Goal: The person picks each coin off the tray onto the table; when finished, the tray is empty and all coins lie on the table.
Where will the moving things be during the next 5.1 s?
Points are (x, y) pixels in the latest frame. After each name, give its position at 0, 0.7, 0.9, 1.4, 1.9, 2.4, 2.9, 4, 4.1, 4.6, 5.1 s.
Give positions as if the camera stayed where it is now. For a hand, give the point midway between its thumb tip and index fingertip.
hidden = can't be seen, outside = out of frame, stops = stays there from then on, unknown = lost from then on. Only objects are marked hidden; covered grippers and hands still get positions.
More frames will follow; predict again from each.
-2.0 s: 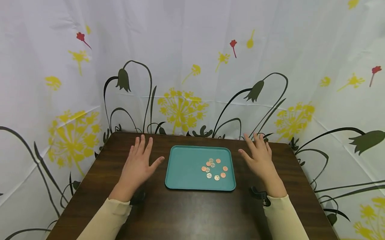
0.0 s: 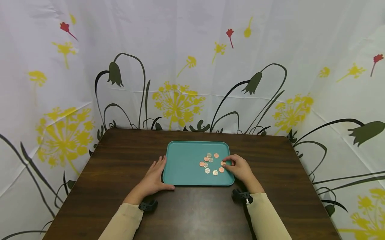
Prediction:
copper coin: (223, 163) (223, 164) (230, 159) (242, 150) (243, 146) stops
right hand: (215, 163) (218, 163) (223, 159) (234, 149) (237, 144) (236, 146) (234, 145) (225, 156) (219, 159) (206, 170) (206, 172)

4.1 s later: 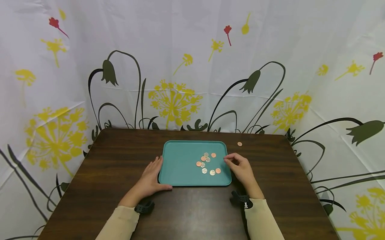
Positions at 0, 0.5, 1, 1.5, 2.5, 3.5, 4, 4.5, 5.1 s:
silver coin: (212, 173) (212, 172) (213, 172) (216, 168) (251, 144) (247, 144) stops
right hand: (217, 159) (204, 171) (204, 172) (207, 168) (243, 143) (240, 144) (240, 144) (241, 143) (239, 147)

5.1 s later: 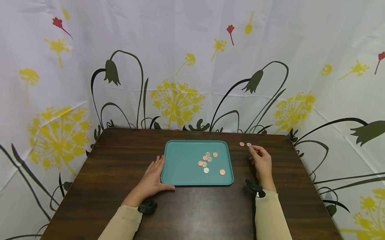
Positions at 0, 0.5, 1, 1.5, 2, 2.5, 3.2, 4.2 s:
copper coin: (222, 172) (222, 172) (222, 172) (223, 172) (223, 168) (240, 150) (257, 145) (256, 145)
right hand: (241, 147) (216, 160) (213, 169) (215, 172) (216, 167) (232, 151) (249, 145) (249, 145)

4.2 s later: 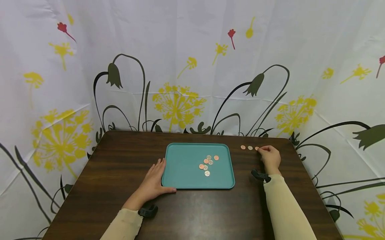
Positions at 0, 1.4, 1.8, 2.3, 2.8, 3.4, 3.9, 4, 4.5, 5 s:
silver coin: (207, 173) (207, 173) (207, 173) (207, 173) (207, 174) (210, 174) (211, 169) (214, 161) (247, 150) (270, 145)
right hand: (250, 148) (246, 150) (218, 155) (201, 171) (199, 172) (203, 174) (204, 166) (207, 162) (240, 149) (263, 143)

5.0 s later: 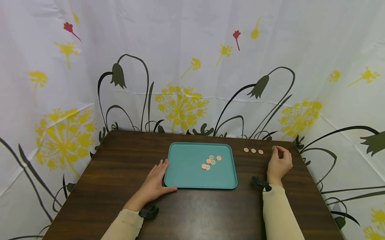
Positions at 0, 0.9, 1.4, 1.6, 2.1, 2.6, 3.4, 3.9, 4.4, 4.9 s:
right hand: (267, 146) (261, 150) (261, 150) (262, 150) (263, 150) (233, 151) (211, 157) (210, 161) stops

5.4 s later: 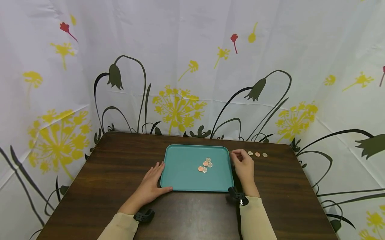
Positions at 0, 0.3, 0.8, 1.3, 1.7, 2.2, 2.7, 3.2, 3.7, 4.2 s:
copper coin: (232, 153) (246, 154) (243, 158) stops
right hand: (223, 153) (237, 154) (236, 157) (236, 158) (235, 157) (227, 154) (206, 159) (202, 164) (204, 166) (207, 158)

